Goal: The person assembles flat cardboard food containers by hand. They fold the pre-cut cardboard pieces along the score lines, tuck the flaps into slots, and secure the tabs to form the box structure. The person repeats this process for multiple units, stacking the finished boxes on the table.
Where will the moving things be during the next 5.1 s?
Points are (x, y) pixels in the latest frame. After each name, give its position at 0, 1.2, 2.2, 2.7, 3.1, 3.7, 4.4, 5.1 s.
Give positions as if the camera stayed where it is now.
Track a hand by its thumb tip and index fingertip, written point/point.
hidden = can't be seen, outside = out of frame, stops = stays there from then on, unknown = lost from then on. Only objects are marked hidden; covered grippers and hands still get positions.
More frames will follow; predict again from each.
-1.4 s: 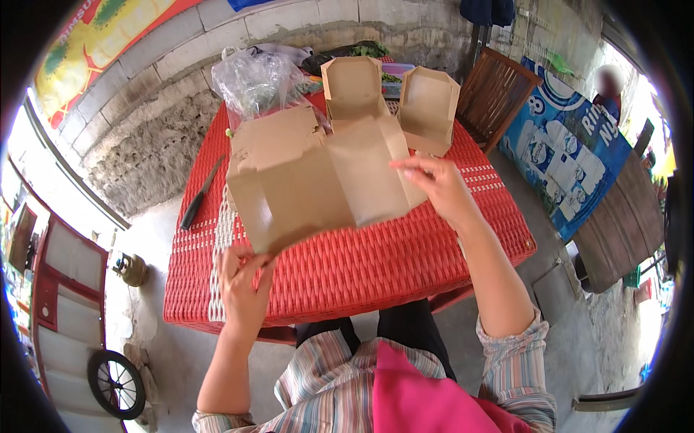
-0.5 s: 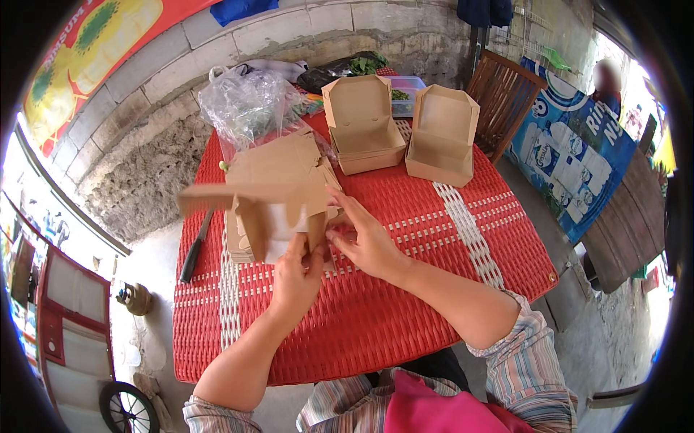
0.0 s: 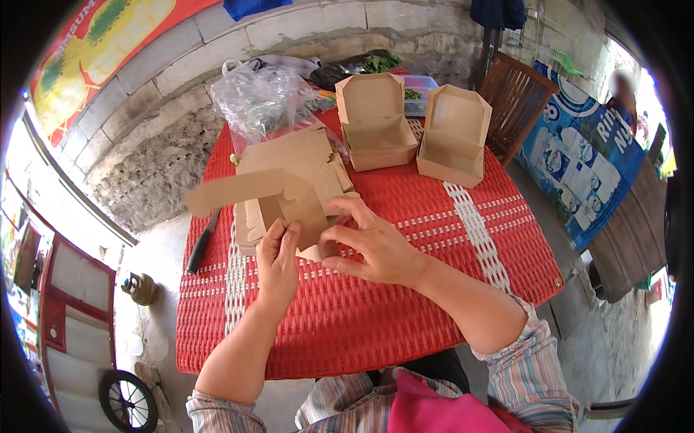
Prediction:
brown cardboard food box: (284, 206) (290, 204) (299, 209) (297, 214) (294, 209) (311, 207) (321, 230) (317, 230)
left hand: (294, 223)/(291, 245) (309, 229)/(317, 240) (313, 235)/(315, 240) (320, 239)/(319, 245) (319, 237)/(314, 218) (345, 269)/(341, 247) (346, 264)/(329, 227) (341, 259)/(321, 225)
right hand: (327, 269)/(325, 236) (337, 280)/(336, 262) (339, 245)/(350, 239) (337, 243)/(352, 238) (339, 238)/(343, 215) (338, 239)/(336, 215) (360, 228)/(343, 210) (350, 237)/(341, 221)

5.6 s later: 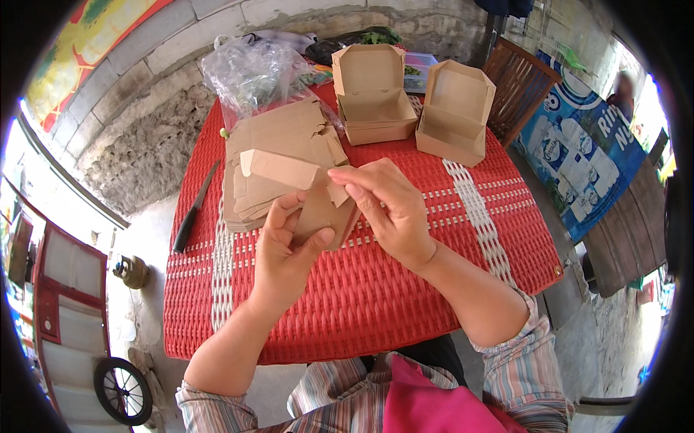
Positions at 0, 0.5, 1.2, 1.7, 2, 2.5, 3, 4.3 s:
brown cardboard food box: (309, 198) (297, 157) (286, 183) (275, 197) (286, 185) (294, 185) (288, 178) (272, 201)
left hand: (330, 231)/(309, 193) (302, 223)/(269, 182) (305, 235)/(295, 209) (302, 225)/(291, 204) (283, 208)/(280, 209) (287, 207)/(287, 211) (294, 209)/(296, 215) (301, 243)/(301, 237)
right hand: (344, 202)/(333, 179) (378, 156)/(383, 124) (351, 197)/(330, 183) (334, 222)/(314, 210) (327, 235)/(306, 210) (318, 246)/(328, 231) (322, 219)/(337, 213) (327, 247)/(313, 212)

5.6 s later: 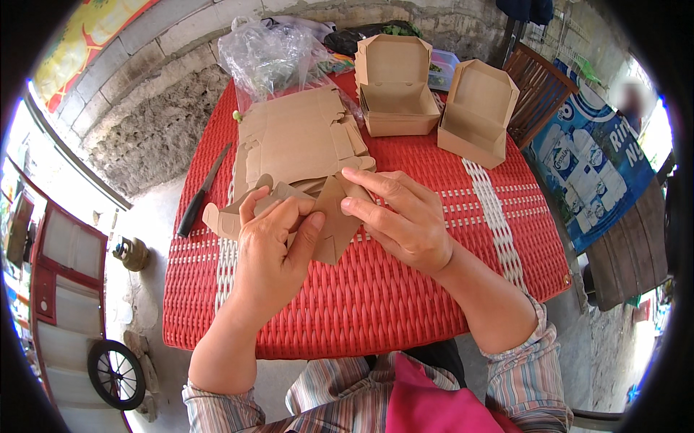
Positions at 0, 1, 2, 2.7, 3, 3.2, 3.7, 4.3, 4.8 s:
brown cardboard food box: (304, 213) (291, 173) (283, 179) (282, 161) (302, 175) (291, 172) (269, 201) (273, 190) (277, 209)
left hand: (316, 214)/(312, 219) (232, 192)/(243, 188) (263, 189)/(269, 170) (344, 232)/(335, 199) (347, 238)/(344, 219) (338, 220)/(330, 219) (324, 210)/(324, 202) (332, 210)/(329, 208) (328, 211)/(324, 211)
right hand: (363, 222)/(351, 200) (373, 177)/(391, 125) (369, 169)/(384, 139) (346, 204)/(346, 185) (360, 191)/(347, 194) (350, 201)/(349, 208) (352, 195)/(348, 187) (352, 203)/(352, 198) (353, 207)/(350, 199)

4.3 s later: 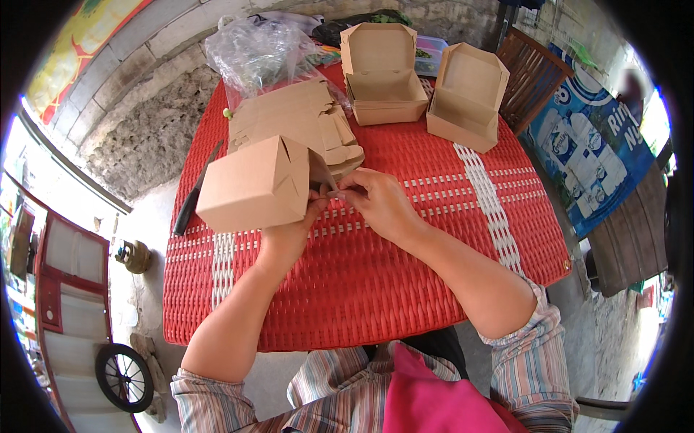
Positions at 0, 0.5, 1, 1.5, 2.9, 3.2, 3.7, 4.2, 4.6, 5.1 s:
brown cardboard food box: (264, 184) (268, 202) (267, 208) (261, 203) (258, 222) (259, 225) (291, 207) (300, 181) (302, 144) (294, 149)
left hand: (323, 200)/(320, 199) (319, 202)/(315, 202) (318, 203)/(313, 195) (314, 202)/(311, 195) (304, 224)/(309, 212) (308, 226)/(310, 211) (325, 217)/(321, 198) (331, 215)/(322, 190) (318, 211)/(317, 204) (286, 197)/(288, 181)
right hand: (342, 193)/(342, 188) (343, 196)/(341, 188) (341, 192)/(337, 181) (342, 193)/(336, 181) (335, 204)/(335, 191) (335, 206)/(334, 184) (359, 175)/(357, 160) (369, 161)/(378, 150) (372, 149)/(378, 137) (326, 210)/(319, 143)

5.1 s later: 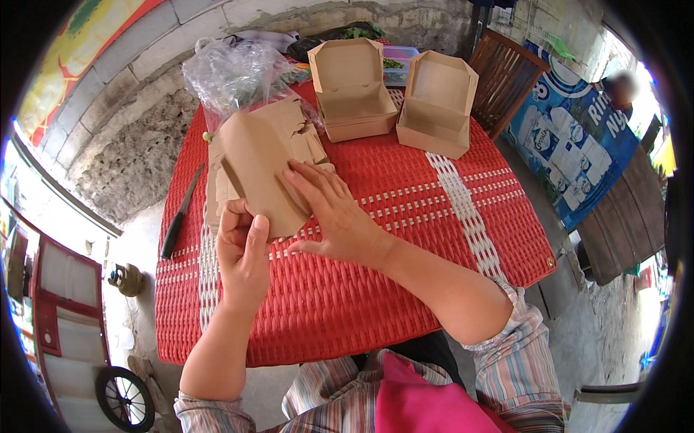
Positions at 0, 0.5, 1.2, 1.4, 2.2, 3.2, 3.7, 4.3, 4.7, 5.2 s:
brown cardboard food box: (264, 173) (276, 248) (271, 248) (267, 246) (270, 246) (267, 248) (265, 244) (329, 209) (327, 227) (308, 234)
left hand: (258, 220)/(260, 205) (267, 237)/(261, 210) (269, 230)/(261, 226) (281, 229)/(273, 224) (287, 227)/(280, 223) (289, 229)/(280, 215) (276, 227)/(275, 213) (271, 228)/(257, 196) (278, 212)/(263, 178) (246, 208)/(249, 183)
right hand: (301, 229)/(286, 167) (303, 236)/(277, 183) (301, 220)/(303, 205) (304, 217)/(308, 206) (301, 218)/(305, 210) (302, 223)/(301, 212) (301, 224)/(303, 211) (361, 158)/(372, 150) (361, 165)/(361, 124) (340, 174)/(332, 132)

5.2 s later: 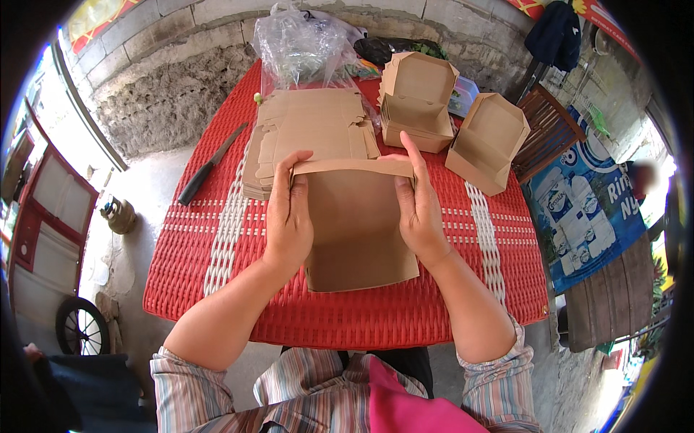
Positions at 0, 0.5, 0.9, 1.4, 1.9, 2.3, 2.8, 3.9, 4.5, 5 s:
brown cardboard food box: (356, 222) (353, 225) (364, 224) (360, 238) (355, 245) (353, 253) (362, 245) (377, 207) (361, 220) (354, 245)
left hand: (301, 177)/(310, 155) (293, 176)/(310, 157) (311, 170)/(335, 167) (316, 176)/(323, 188) (318, 173)/(321, 195) (317, 179)/(309, 207) (322, 175)/(330, 191) (333, 252)/(345, 171) (316, 243)/(331, 149) (330, 211)/(333, 199)
right hand: (402, 175)/(407, 135) (416, 168)/(395, 139) (421, 161)/(399, 143) (395, 175)/(393, 189) (395, 177)/(396, 197) (389, 181)/(388, 193) (411, 167)/(408, 180) (410, 168)/(414, 159) (373, 200)/(375, 192) (365, 219)/(368, 215)

